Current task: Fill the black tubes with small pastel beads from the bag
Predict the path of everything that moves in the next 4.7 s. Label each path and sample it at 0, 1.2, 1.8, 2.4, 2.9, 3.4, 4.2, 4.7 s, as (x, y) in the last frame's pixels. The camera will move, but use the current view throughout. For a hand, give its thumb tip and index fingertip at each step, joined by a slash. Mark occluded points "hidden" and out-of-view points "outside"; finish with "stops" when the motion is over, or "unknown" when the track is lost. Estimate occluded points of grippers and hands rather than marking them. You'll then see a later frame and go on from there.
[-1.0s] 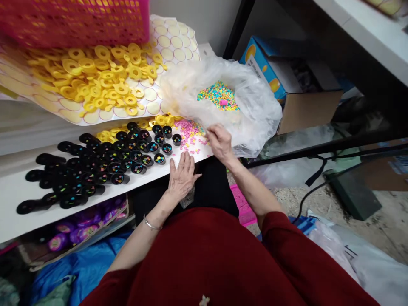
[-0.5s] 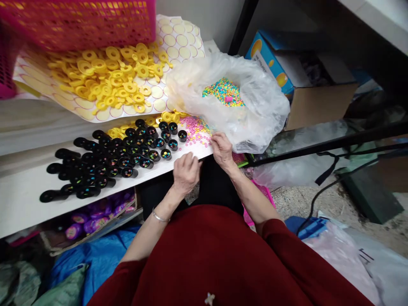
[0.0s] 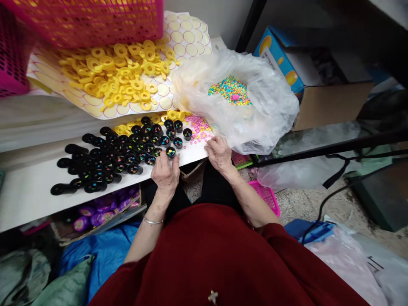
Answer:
black tube with beads: (178, 143) (190, 149) (196, 150) stops
left hand: (177, 155)/(163, 150) (192, 151)/(186, 150) (201, 153)/(194, 146) (203, 158)/(204, 167) (199, 155)/(199, 164) (199, 152)/(193, 146) (197, 153)/(196, 146) (198, 152)/(195, 148)
right hand: (207, 146)/(205, 147) (200, 145)/(200, 149) (204, 146)/(202, 151) (202, 161)/(204, 167) (201, 160)/(194, 162) (200, 147)/(196, 150) (197, 147)/(196, 154) (204, 142)/(201, 142)

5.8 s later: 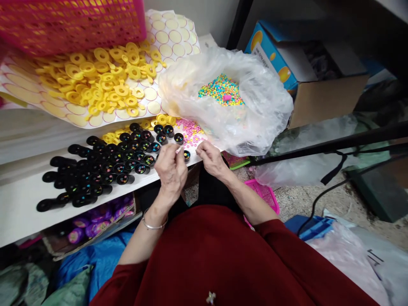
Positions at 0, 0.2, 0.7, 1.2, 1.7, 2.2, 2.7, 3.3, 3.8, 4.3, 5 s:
left hand: (182, 148)/(183, 149) (197, 161)/(199, 167) (195, 159)/(193, 165) (184, 161)/(185, 162) (178, 156)/(181, 158) (177, 164)/(178, 167) (173, 162)/(174, 162) (170, 163)/(172, 159) (173, 167)/(175, 163) (180, 172)/(179, 170) (180, 172)/(181, 172)
right hand: (196, 149)/(200, 155) (196, 157)/(200, 164) (193, 157)/(193, 164) (186, 163)/(181, 166) (181, 141)/(180, 146) (180, 135)/(182, 142) unknown

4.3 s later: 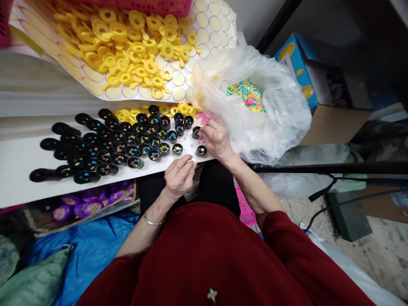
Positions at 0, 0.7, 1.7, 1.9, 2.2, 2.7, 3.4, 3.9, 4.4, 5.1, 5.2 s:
left hand: (195, 166)/(195, 164) (195, 166)/(196, 166) (196, 166)/(197, 166) (196, 166)/(197, 166) (191, 169)/(193, 168) (159, 167)/(148, 160) (200, 169)/(200, 170) (207, 167)/(206, 175) (198, 170)/(199, 178) (158, 161)/(148, 155) (159, 160)/(151, 154)
right hand: (197, 130)/(198, 137) (197, 129)/(196, 135) (194, 129)/(197, 136) (196, 128)/(196, 135) (196, 128)/(195, 133) (224, 140)/(220, 139) (211, 157)/(211, 160) (207, 166)/(208, 172) (196, 169)/(197, 171) (158, 155)/(160, 159) (157, 155)/(158, 157)

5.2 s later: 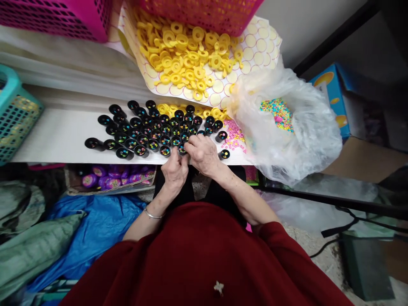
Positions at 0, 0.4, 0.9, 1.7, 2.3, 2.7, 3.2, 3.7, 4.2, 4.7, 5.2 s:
left hand: (185, 153)/(178, 146) (185, 153)/(182, 149) (186, 154)/(183, 151) (187, 152)/(180, 148) (189, 152)/(179, 147) (189, 153)/(179, 148) (186, 156)/(178, 151) (207, 154)/(194, 143) (206, 150)/(195, 141) (197, 140)/(198, 134) (194, 142)/(193, 134)
right hand: (186, 147)/(185, 150) (186, 147)/(185, 151) (185, 148)/(185, 153) (243, 138)/(241, 139) (223, 129)/(221, 133) (221, 129)/(223, 134) (232, 127)/(234, 133) (234, 149)/(232, 146) (235, 145)/(229, 149) (236, 144)/(232, 146) (237, 141)/(231, 143)

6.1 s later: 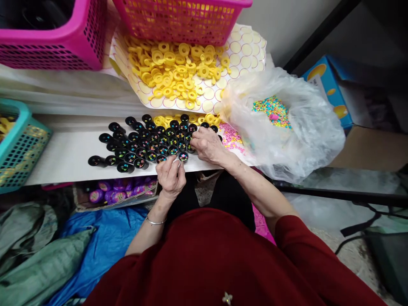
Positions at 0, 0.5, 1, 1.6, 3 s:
left hand: (182, 164)/(179, 162) (192, 163)/(194, 158) (196, 172)/(198, 168) (187, 175)/(189, 166) (179, 170)/(179, 169)
right hand: (193, 144)/(193, 150) (193, 158)/(195, 167) (196, 167)/(197, 174) (189, 167)/(191, 172) (194, 145)/(193, 150)

